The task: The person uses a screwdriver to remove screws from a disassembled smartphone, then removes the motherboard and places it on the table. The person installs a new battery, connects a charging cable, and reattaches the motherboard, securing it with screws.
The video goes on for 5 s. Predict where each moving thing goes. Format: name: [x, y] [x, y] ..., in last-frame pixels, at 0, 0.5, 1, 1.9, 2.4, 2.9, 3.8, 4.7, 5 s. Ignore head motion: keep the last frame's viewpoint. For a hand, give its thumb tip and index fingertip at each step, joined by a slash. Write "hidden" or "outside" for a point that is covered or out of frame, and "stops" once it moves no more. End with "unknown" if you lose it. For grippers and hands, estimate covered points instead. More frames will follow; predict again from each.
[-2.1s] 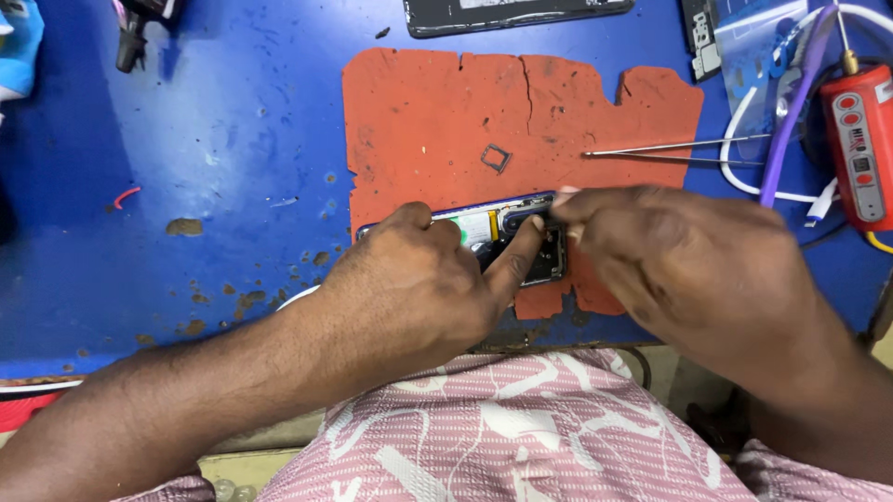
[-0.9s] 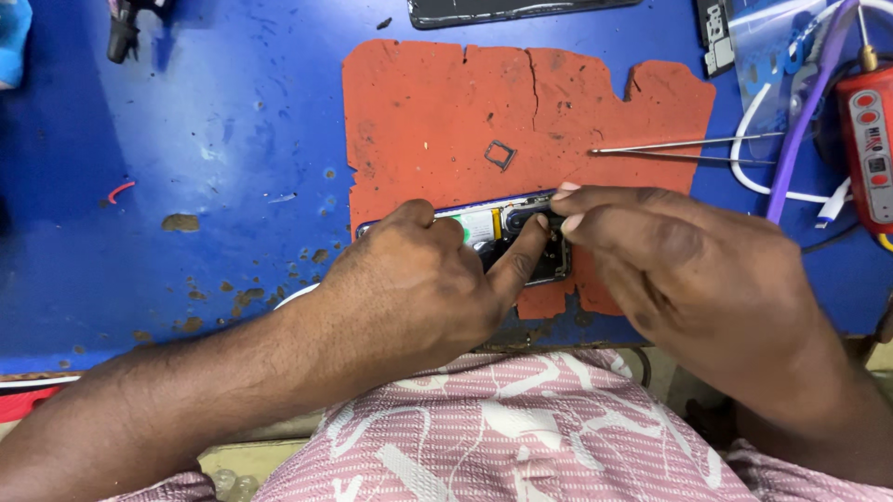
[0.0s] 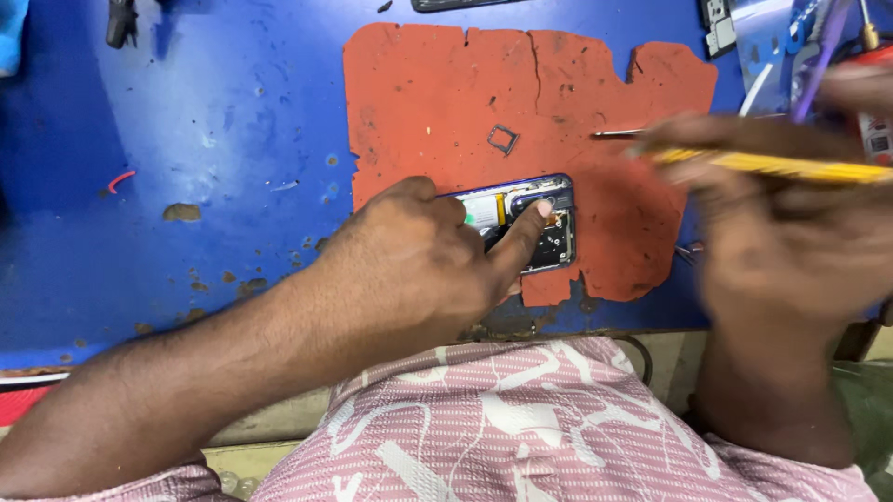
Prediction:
gold precision screwdriver: [767, 166] [637, 115] [639, 117] [641, 159] [661, 173] [639, 186] [576, 202] [535, 198] [567, 156]
left hand: [486, 278]/[529, 209] [498, 222]/[474, 206] [399, 97]/[421, 79] [503, 178]/[477, 166] [502, 182]/[467, 170] [498, 189]/[465, 174] [470, 223]/[467, 180] [477, 229]/[462, 189] [474, 229]/[456, 190]
right hand: [678, 153]/[737, 117] [612, 136]/[695, 81] [589, 131]/[688, 85] [593, 154]/[700, 122] [610, 168]/[721, 112] [581, 194]/[635, 162] [554, 205]/[590, 197] [524, 231]/[545, 214] [529, 227]/[542, 201]

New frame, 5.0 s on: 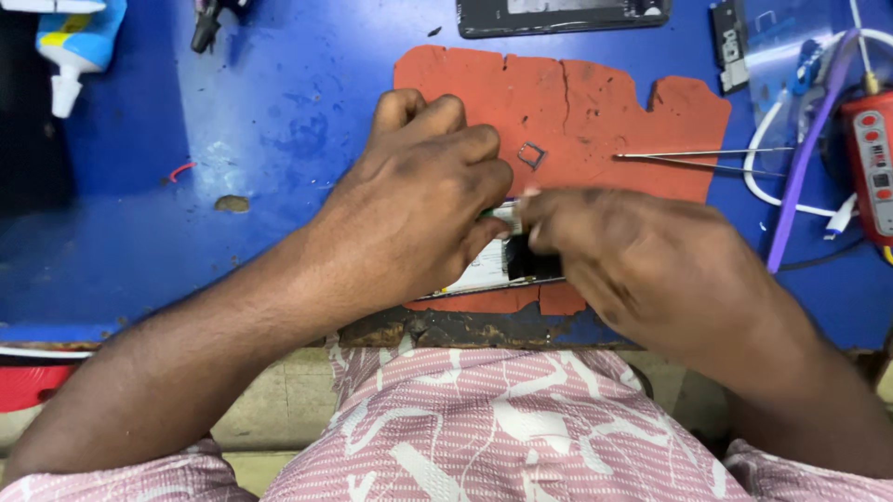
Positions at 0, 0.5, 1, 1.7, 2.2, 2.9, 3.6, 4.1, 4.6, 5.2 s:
gold precision screwdriver: [589, 173] [644, 108] [705, 36] [641, 38] [627, 44] [658, 101] [691, 160] [655, 212] [678, 275] [617, 267]
left hand: [498, 239]/[484, 201] [499, 240]/[489, 200] [493, 171]/[477, 157] [533, 294]/[571, 269] [544, 300]/[575, 268] [546, 320]/[585, 254] [541, 196]/[522, 179] [531, 197]/[520, 184] [518, 301]/[544, 260] [522, 299]/[533, 273]
right hand: [551, 236]/[566, 212] [546, 236]/[553, 215] [706, 80]/[703, 65] [688, 54]/[686, 64] [677, 75]/[682, 97] unknown

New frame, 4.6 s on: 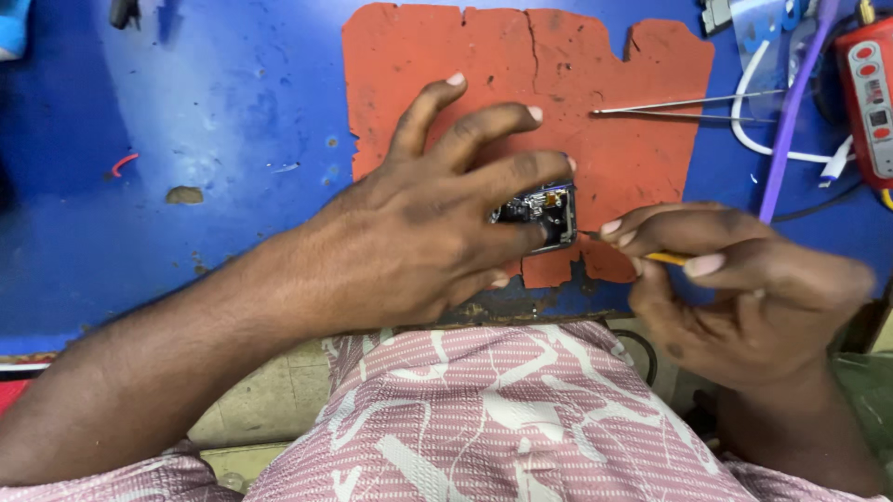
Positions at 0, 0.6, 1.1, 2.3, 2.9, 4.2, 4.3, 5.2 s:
gold precision screwdriver: [666, 258] [603, 250] [609, 246] [585, 253] hidden [669, 134] [673, 134] [657, 139]
left hand: [500, 292]/[525, 247] [504, 289]/[515, 261] [500, 290]/[525, 249] [480, 292]/[468, 272] [450, 150]/[432, 157] [490, 153]/[479, 136] [492, 156]/[480, 139] [494, 162]/[481, 142]
right hand: [636, 247]/[692, 246] [596, 272]/[639, 260] [593, 266]/[637, 249] [590, 279]/[600, 259] outside/[744, 22] [622, 144]/[727, 106] [625, 141]/[731, 98] [608, 144]/[712, 105]

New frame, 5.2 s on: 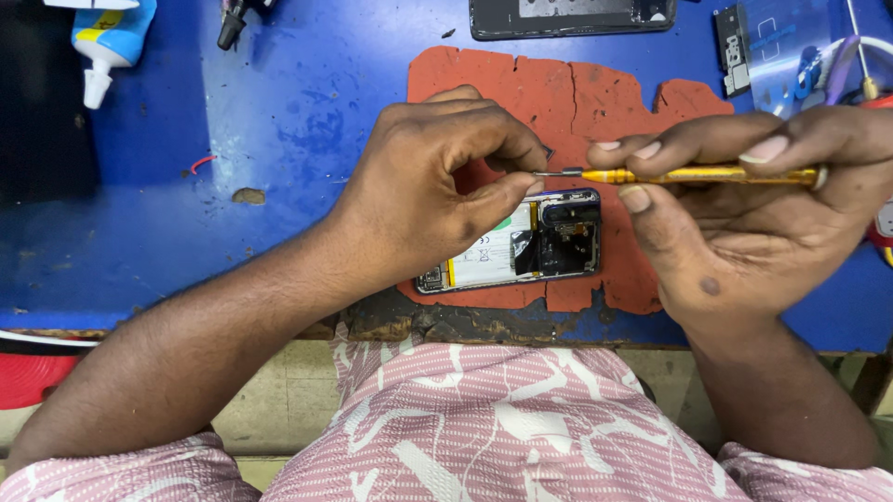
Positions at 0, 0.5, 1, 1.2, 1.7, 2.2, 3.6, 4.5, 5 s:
gold precision screwdriver: [689, 174] [635, 302] [596, 302] [571, 284] [559, 271] hidden [629, 266] hidden hidden
left hand: [537, 184]/[528, 166] [514, 184]/[507, 174] [514, 178]/[506, 171] [516, 177]/[501, 173] [512, 178]/[503, 175] [506, 180]/[501, 177] [502, 175]/[495, 172] [492, 169]/[491, 168] [488, 164]/[497, 161]
right hand: [643, 175]/[741, 148] [603, 296]/[658, 306] [572, 302]/[614, 314] [561, 313]/[595, 292] [565, 313]/[568, 293] [556, 310]/[559, 287] [577, 283]/[569, 246] outside outside

